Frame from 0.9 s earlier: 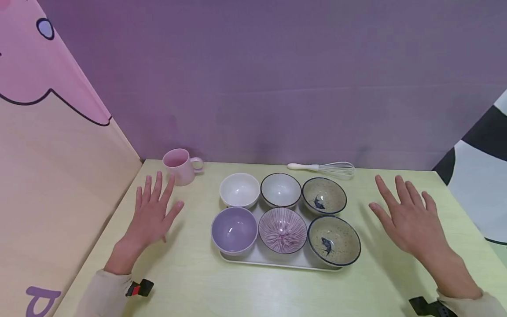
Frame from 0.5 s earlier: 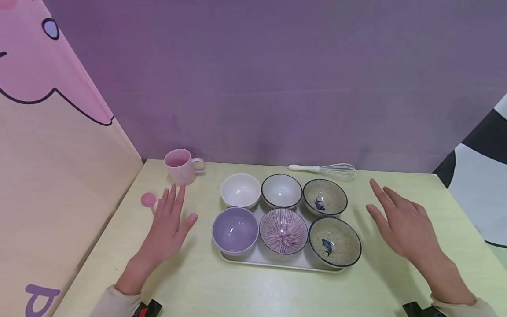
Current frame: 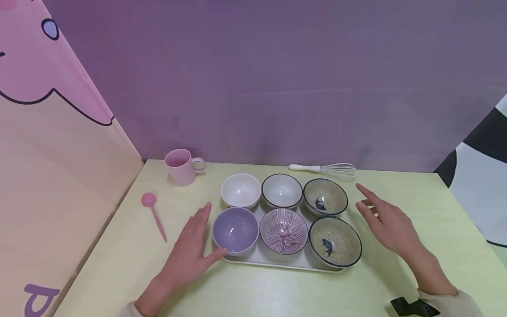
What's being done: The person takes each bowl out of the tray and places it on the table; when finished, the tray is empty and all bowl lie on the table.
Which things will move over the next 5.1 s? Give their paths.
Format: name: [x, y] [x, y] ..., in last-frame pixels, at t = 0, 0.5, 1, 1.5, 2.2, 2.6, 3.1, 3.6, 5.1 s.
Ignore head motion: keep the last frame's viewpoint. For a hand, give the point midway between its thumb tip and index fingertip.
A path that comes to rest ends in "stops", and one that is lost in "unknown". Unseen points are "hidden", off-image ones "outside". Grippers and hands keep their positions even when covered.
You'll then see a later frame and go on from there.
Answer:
speckled beige bowl with blue fish: [325, 197] [325, 197] [325, 198] [325, 197] [326, 197] [330, 196] [347, 194] [373, 195] [445, 202]
left hand: [229, 222] [234, 231] [237, 234] stops
right hand: [363, 193] [352, 194] [348, 194] [348, 194] [350, 195] [355, 193] [372, 191] [396, 193] [469, 210]

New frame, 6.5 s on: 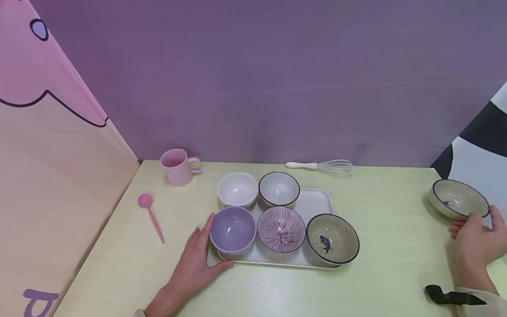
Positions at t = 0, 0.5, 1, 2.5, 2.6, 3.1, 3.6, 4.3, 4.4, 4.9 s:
speckled beige bowl with blue fish: [333, 240] [333, 240] [333, 240] [333, 240] [333, 240] [333, 239] [332, 240] [338, 236] [339, 236] [348, 229]
right hand: [485, 209] [487, 210] [472, 203] [368, 219] [364, 221] [353, 228] [354, 228] [360, 226] [361, 226] [371, 223]

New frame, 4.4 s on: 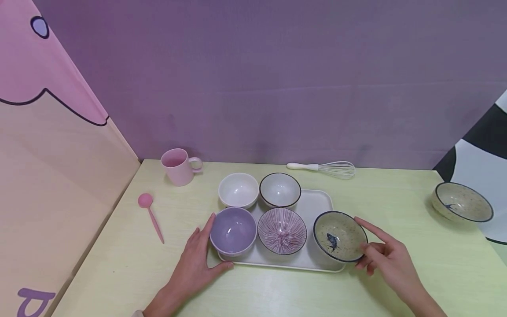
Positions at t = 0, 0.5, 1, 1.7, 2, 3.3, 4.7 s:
speckled beige bowl with blue fish: [341, 238] [350, 232] [363, 226] [384, 219] [396, 215] [413, 206] [414, 202]
right hand: [363, 228] [372, 225] [386, 221] [408, 217] [419, 215] [438, 211] [440, 206]

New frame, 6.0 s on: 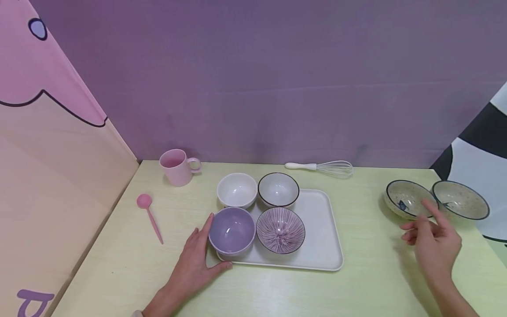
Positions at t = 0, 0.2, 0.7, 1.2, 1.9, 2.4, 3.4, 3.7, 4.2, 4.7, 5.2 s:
purple striped bowl: [280, 232] [280, 232] [280, 232] [280, 232] [280, 232] [280, 232] [282, 232] [289, 232] [309, 228] [333, 219] [351, 214]
right hand: [423, 204] [416, 203] [387, 203] [351, 207] [319, 222] [308, 222] [308, 224] [314, 224] [334, 221] [357, 215] [374, 212]

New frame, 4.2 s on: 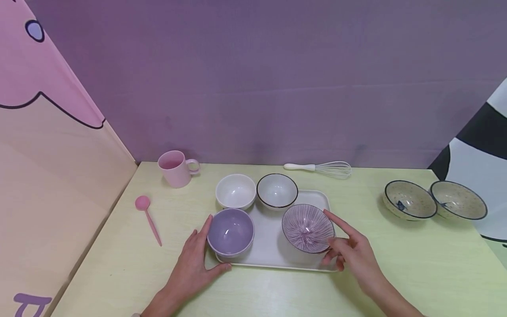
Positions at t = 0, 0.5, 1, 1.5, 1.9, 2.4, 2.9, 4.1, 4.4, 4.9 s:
purple striped bowl: [308, 229] [332, 220] [350, 214] [356, 213] [359, 210] [360, 204] [363, 200] stops
right hand: [332, 222] [356, 215] [373, 213] [381, 212] [384, 210] [385, 206] [387, 202] [390, 200] [389, 203] [384, 204]

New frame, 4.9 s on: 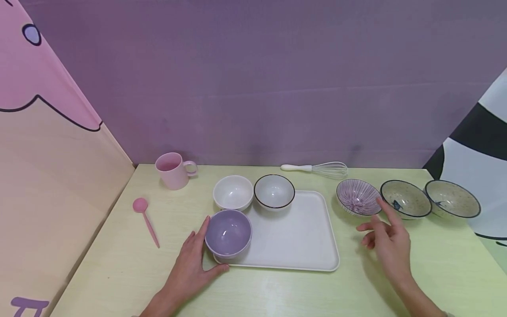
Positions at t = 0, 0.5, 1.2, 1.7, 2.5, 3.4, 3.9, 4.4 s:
plain lavender bowl: [228, 234] [228, 234] [228, 234] [228, 234] [228, 234] [228, 235] [237, 237] [250, 237]
right hand: [380, 204] [357, 206] [314, 216] [286, 227] [258, 227] [255, 222] [264, 225] [279, 226]

